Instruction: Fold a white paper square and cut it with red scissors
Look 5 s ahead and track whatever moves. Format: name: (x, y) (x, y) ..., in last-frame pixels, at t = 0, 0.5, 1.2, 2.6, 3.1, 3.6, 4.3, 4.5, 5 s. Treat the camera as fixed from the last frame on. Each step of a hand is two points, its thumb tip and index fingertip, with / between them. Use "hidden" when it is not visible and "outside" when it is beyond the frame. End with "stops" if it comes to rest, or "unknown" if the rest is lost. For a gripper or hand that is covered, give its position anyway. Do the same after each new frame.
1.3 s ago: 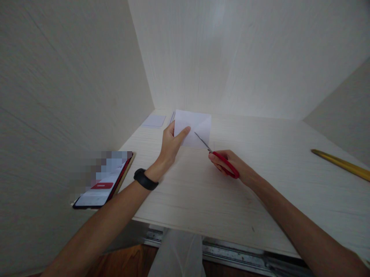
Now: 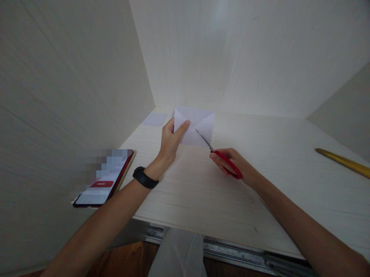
white paper square: (194, 126) (194, 124) (194, 125) (198, 127) (210, 141) (211, 137) (209, 136) (204, 130) (196, 126)
red-handled scissors: (216, 153) (217, 153) (217, 152) (232, 140) (236, 138) (239, 136) (236, 137) (242, 135) (230, 142)
left hand: (190, 120)/(189, 120) (190, 120)/(189, 118) (194, 123)/(190, 119) (198, 126)/(192, 118) (209, 141)/(205, 129) (208, 141)/(207, 127) (207, 136)/(206, 129) (202, 131)/(199, 125) (195, 126)/(190, 122)
right hand: (207, 155)/(221, 166) (208, 156)/(222, 166) (208, 157)/(223, 166) (227, 135)/(227, 150) (220, 143)/(227, 148) (221, 142)/(228, 148) (224, 140)/(226, 146) (232, 134)/(234, 148) (231, 138)/(230, 158)

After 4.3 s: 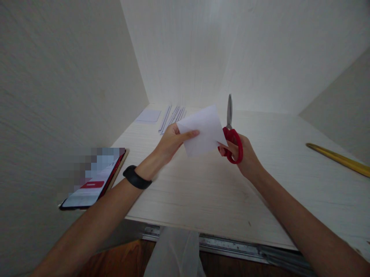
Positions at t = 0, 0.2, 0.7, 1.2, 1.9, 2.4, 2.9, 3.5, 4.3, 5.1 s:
white paper square: (202, 132) (197, 126) (189, 121) (188, 116) (190, 118) (191, 117) (191, 117) (190, 117) (190, 118) (197, 125)
red-handled scissors: (230, 132) (235, 130) (223, 138) (210, 151) (211, 148) (212, 147) (212, 147) (212, 147) (212, 147) (224, 136)
left hand: (201, 132)/(200, 125) (195, 127)/(193, 121) (188, 122)/(183, 118) (185, 117)/(181, 114) (187, 120)/(183, 112) (188, 120)/(184, 115) (188, 120)/(184, 114) (189, 119)/(184, 114) (190, 122)/(186, 114) (192, 125)/(193, 126)
right hand: (218, 136)/(220, 142) (226, 129)/(228, 144) (224, 134)/(224, 154) (204, 151)/(218, 168) (203, 149)/(217, 164) (204, 149)/(218, 162) (204, 150)/(218, 161) (205, 150)/(219, 162) (203, 152)/(218, 161) (217, 134)/(220, 147)

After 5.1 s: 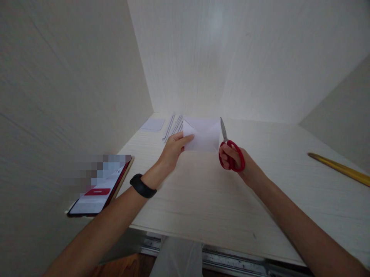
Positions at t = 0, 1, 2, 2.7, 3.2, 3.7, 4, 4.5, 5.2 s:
white paper square: (201, 135) (206, 137) (208, 144) (204, 137) (190, 120) stops
red-handled scissors: (227, 145) (229, 143) (231, 144) (229, 143) (220, 151) (216, 153) (223, 149) (230, 148) (225, 150)
left hand: (196, 135)/(197, 136) (200, 143)/(199, 133) (200, 142)/(196, 133) (196, 137)/(194, 137) (183, 124)/(180, 124) stops
right hand: (220, 144)/(223, 156) (221, 144)/(224, 152) (219, 149)/(228, 158) (219, 147)/(223, 153) (219, 153)/(220, 164) (208, 161)/(210, 161) (217, 149)/(216, 160) (232, 138)/(225, 161) (215, 156)/(209, 158)

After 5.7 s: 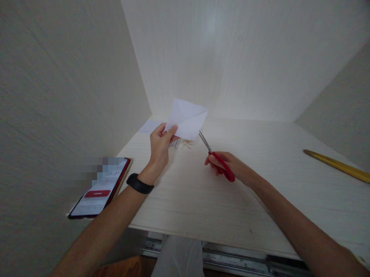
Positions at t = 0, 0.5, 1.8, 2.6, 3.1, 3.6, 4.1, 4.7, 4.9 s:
white paper square: (186, 119) (187, 120) (191, 123) stops
left hand: (180, 126)/(176, 125) (180, 126)/(176, 126) (185, 130)/(181, 130) (185, 130)/(180, 131) (186, 131)/(181, 131) (186, 131)/(181, 130) (185, 131)/(181, 128) (186, 131)/(183, 128) (188, 132)/(185, 128)
right hand: (206, 156)/(207, 166) (205, 159)/(208, 171) (209, 153)/(211, 170) (208, 153)/(207, 169) (208, 152)/(209, 168) (209, 151)/(211, 168) (208, 149)/(213, 168) stops

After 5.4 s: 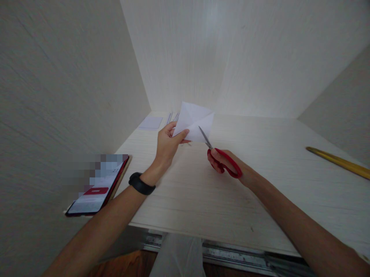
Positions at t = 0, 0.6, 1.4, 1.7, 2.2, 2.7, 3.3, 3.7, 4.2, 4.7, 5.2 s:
left hand: (191, 129)/(187, 125) (190, 130)/(186, 125) (190, 129)/(188, 129) (192, 129)/(189, 131) (195, 131)/(192, 133) stops
right hand: (211, 148)/(218, 166) (209, 148)/(217, 167) (203, 153)/(218, 165) (205, 154)/(218, 166) (210, 149)/(218, 166) (210, 148)/(218, 167) (205, 152)/(219, 167) stops

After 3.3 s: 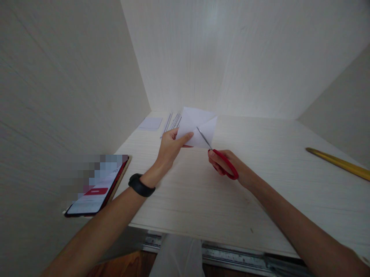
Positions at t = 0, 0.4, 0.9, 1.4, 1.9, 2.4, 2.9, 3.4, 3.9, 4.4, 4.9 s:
white paper square: (197, 128) (196, 128) (196, 128) (196, 128) (195, 128) (181, 121) (197, 133) (201, 138) (202, 138) (202, 142) (207, 153)
red-handled scissors: (215, 152) (215, 153) (214, 152) (215, 153) (213, 153) (215, 156) (213, 156) (212, 159) (211, 160) (222, 166) (222, 166)
left hand: (196, 132)/(193, 133) (195, 132)/(193, 133) (195, 132)/(193, 133) (196, 132)/(193, 134) (194, 132)/(191, 134) (182, 124)/(180, 123) (196, 135)/(195, 136) (200, 140)/(199, 141) (201, 142)/(199, 140) (203, 145)/(200, 143) (208, 154)/(207, 151)
right hand: (205, 152)/(219, 168) (204, 153)/(218, 167) (204, 154)/(218, 167) (205, 154)/(218, 167) (203, 154)/(217, 166) (208, 156)/(217, 163) (215, 158)/(214, 154) (214, 160)/(209, 158) (215, 163)/(213, 159) (220, 154)/(213, 150) (222, 142)/(221, 145)

